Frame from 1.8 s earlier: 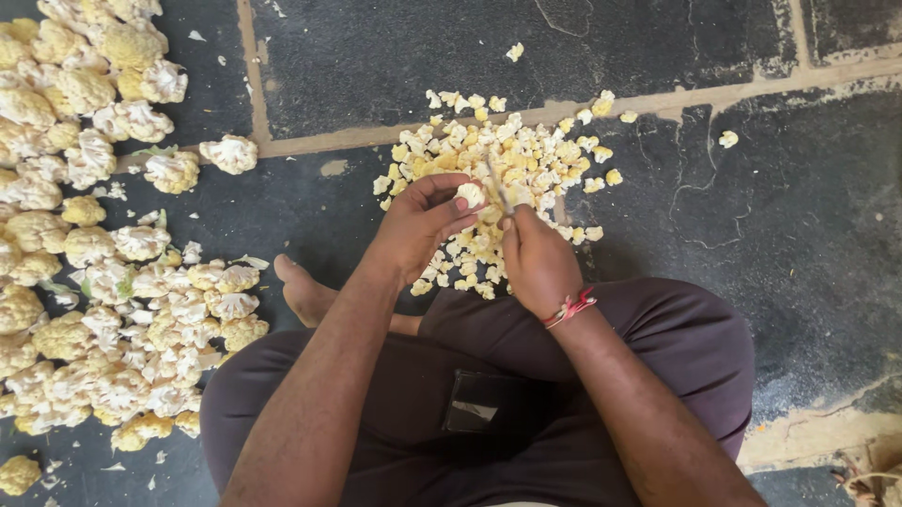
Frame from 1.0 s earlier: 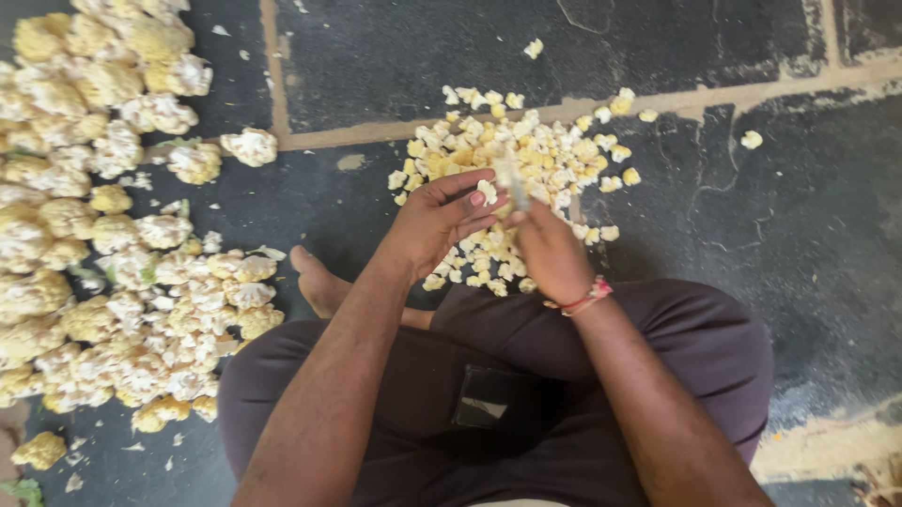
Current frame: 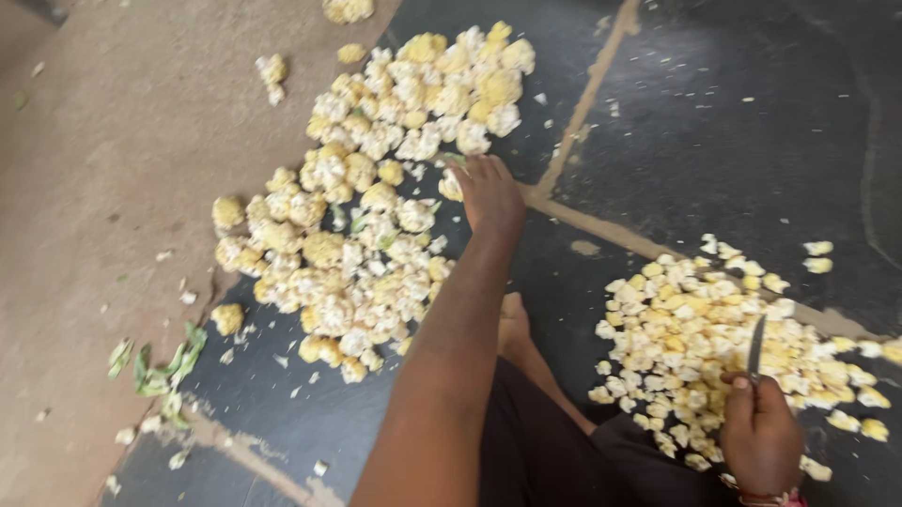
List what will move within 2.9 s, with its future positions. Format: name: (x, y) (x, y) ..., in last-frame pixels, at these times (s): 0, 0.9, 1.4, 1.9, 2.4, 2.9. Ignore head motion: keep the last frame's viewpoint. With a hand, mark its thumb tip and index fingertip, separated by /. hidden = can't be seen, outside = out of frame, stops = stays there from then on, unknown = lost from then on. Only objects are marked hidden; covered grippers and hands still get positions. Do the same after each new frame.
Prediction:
small knife with yellow handle: (755, 355) (739, 342) (734, 339) (775, 354) (778, 347) (739, 351)
white cauliflower floret: hidden hidden (536, 171) (740, 334) (739, 361) (732, 357)
left hand: (507, 195)/(497, 155) (401, 174)/(383, 148) (523, 167)/(539, 151) (729, 321)/(745, 308) (734, 350)/(751, 341) (734, 352)/(754, 338)
right hand: (739, 384)/(730, 384) (726, 368)/(716, 370) (728, 364)/(705, 364) (781, 382)/(743, 387) (784, 379)/(756, 390) (752, 378)/(723, 391)

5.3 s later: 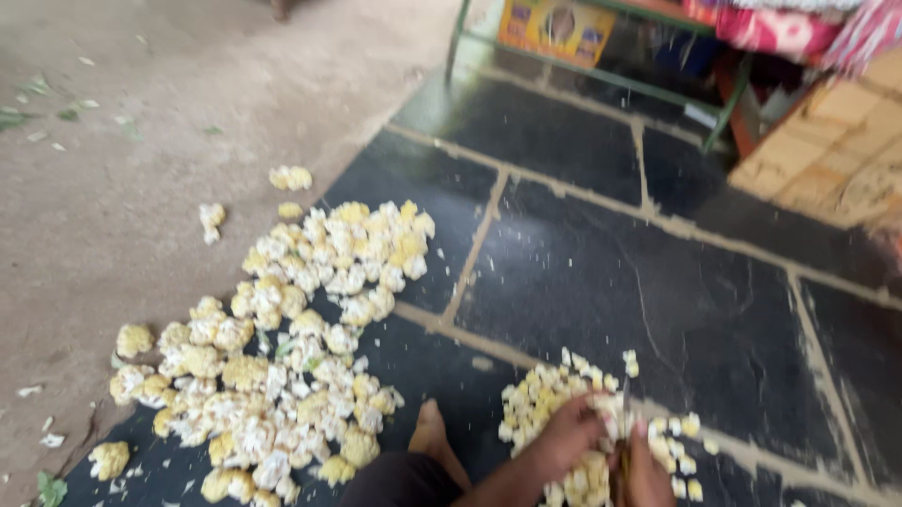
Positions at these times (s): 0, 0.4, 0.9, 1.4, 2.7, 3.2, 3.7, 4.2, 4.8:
small knife with yellow handle: (624, 420) (628, 418) (634, 416) (614, 422) (623, 410) (639, 413) (654, 410) (615, 410) (612, 418)
white cauliflower floret: (609, 410) (607, 380) (618, 397) (606, 406) (610, 426) (610, 422) (569, 398) (603, 399) (602, 407)
left hand: (604, 417)/(606, 397) (596, 373)/(605, 361) (615, 398)/(625, 383) (605, 409)/(607, 396) (615, 430)/(619, 416) (611, 425)/(605, 412) (571, 385)/(573, 385) (605, 398)/(604, 387) (597, 400)/(605, 394)
right hand: (639, 435)/(613, 461) (495, 451)/(503, 446) (638, 438)/(639, 443) (614, 436)/(617, 435) (615, 436)/(609, 433) (618, 429)/(621, 428) (646, 427)/(634, 429) (616, 432)/(619, 431) (613, 432)/(615, 433)

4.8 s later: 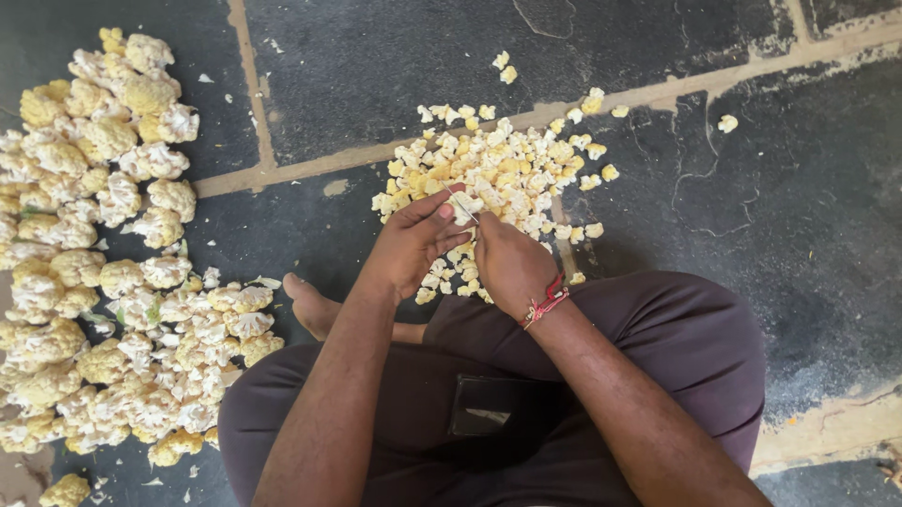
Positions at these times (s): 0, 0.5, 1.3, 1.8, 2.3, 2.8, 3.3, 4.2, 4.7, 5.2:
small knife with yellow handle: (474, 217) (492, 191) (518, 189) (531, 172) (482, 198) (484, 193) (482, 196) (477, 211) (479, 213) (535, 163)
white cauliflower floret: (462, 208) (470, 212) (486, 225) (469, 210) (452, 194) (466, 206) (464, 196) (459, 199) (462, 204) hidden
left hand: (450, 207)/(464, 189) (452, 207)/(468, 192) (480, 226)/(482, 212) (439, 207)/(441, 203) (441, 200)/(442, 181) (464, 216)/(471, 193) (461, 212)/(465, 186) (459, 207)/(466, 182) (454, 209)/(465, 189) (417, 196)/(397, 174)
right hand: (479, 234)/(485, 230) (478, 224)/(484, 199) (501, 214)/(496, 218) (520, 197)/(524, 202) (491, 222)/(478, 235) (492, 218)/(481, 235) (503, 212)/(475, 242) (494, 232)/(491, 224) (485, 229)/(488, 234) (537, 198)/(522, 207)

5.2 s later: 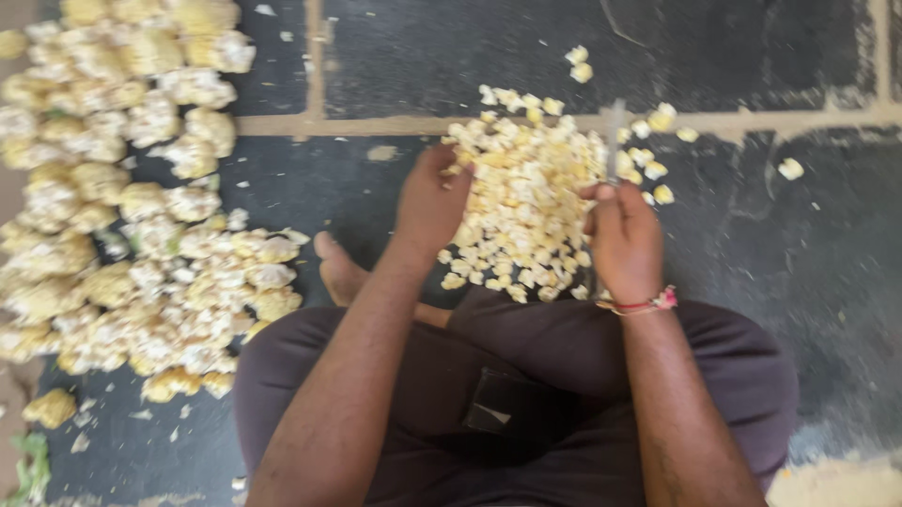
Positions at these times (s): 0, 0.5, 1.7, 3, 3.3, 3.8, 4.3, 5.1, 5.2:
small knife with yellow handle: (612, 158) (551, 185) (558, 180) (546, 172) (551, 162) (529, 177) (543, 186) (504, 197) (563, 177)
pale yellow cauliflower floret: hidden hidden hidden (522, 211) (500, 202) (519, 199) (525, 195) (499, 176) (515, 182)
left hand: (477, 171)/(457, 144) (516, 225)/(497, 204) (94, 108)/(92, 90) (486, 174)/(496, 159) (506, 181)/(520, 174) (517, 200)/(525, 189) (512, 193)/(514, 191) (499, 181)/(513, 163) (502, 185)/(519, 162)
right hand: (607, 195)/(587, 202) (549, 212)/(546, 215) (549, 204)/(547, 208) (511, 220)/(542, 192) (544, 195)/(530, 204) (545, 191)/(521, 229) (564, 189)/(537, 231) (512, 228)/(495, 240) (556, 211)/(536, 228)

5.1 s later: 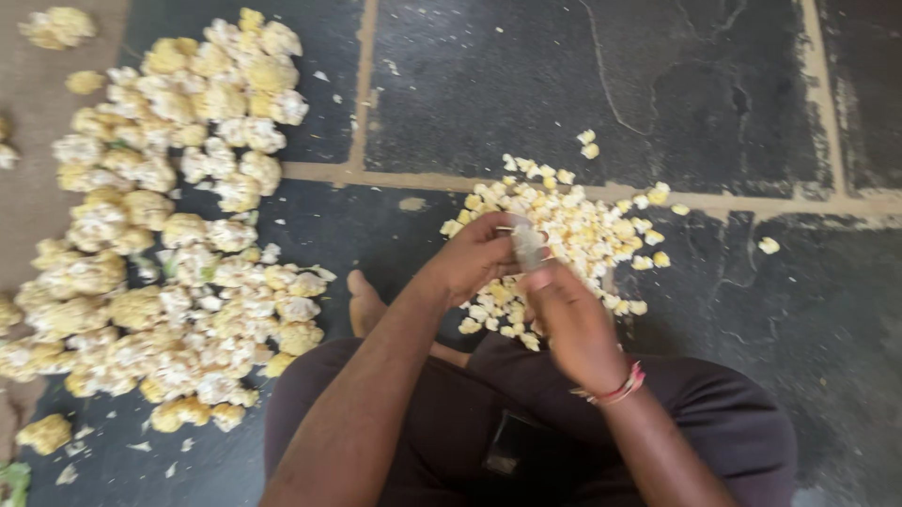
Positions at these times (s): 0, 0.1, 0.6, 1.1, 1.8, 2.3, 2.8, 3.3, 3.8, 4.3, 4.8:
small knife with yellow handle: (527, 251) (578, 236) (550, 239) hidden hidden (360, 264) (555, 265) (542, 267) (541, 257) (557, 257) (534, 261)
pale yellow cauliflower floret: (519, 232) (533, 238) (534, 242) (523, 257) (550, 271) (528, 211) (537, 254) (537, 258) (532, 255) (522, 249) (534, 254)
left hand: (519, 237)/(531, 222) (522, 240)/(537, 221) (528, 244)/(540, 227) (517, 266)/(524, 251) (545, 250)/(556, 244) (519, 220)/(529, 192) (538, 264)/(546, 237) (539, 268)/(544, 245) (531, 260)/(540, 243) (522, 253)/(524, 232) (535, 261)/(544, 242)
right hand: (534, 278)/(517, 289) (572, 266)/(553, 280) (557, 260)/(543, 279) (541, 269)/(523, 280) (534, 217)/(533, 219) (387, 326)/(379, 314) (558, 293)/(565, 299) (544, 291)/(550, 287) (546, 281)/(544, 285) (557, 281)/(555, 287) (536, 290)/(546, 291)

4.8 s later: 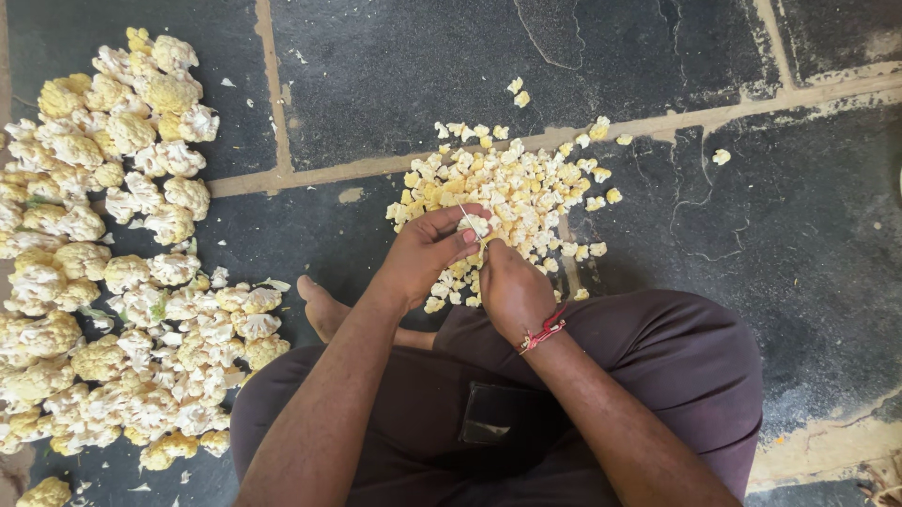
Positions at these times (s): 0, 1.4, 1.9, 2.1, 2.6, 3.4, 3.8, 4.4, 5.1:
small knife with yellow handle: (476, 234) (532, 220) (511, 227) (513, 226) (503, 230) (499, 237) (497, 235) (470, 241) (501, 221)
white cauliflower floret with stalk: hidden hidden hidden hidden hidden (64, 347) (303, 250) (446, 217) (473, 229)
left hand: (474, 234)/(482, 212) (499, 304)/(481, 292) (471, 294)/(453, 285) (444, 285)/(431, 281) (153, 351)/(127, 335) (18, 354)/(51, 333) (266, 250)/(293, 226) (423, 203)/(451, 193) (457, 217)/(477, 204)
right hand: (484, 263)/(494, 261) (531, 242)/(530, 249) (510, 254)/(511, 255) (510, 254)/(512, 256) (497, 260)/(506, 257) (495, 268)/(502, 265) (504, 264)/(491, 266) (480, 262)/(480, 259) (515, 240)/(501, 250)

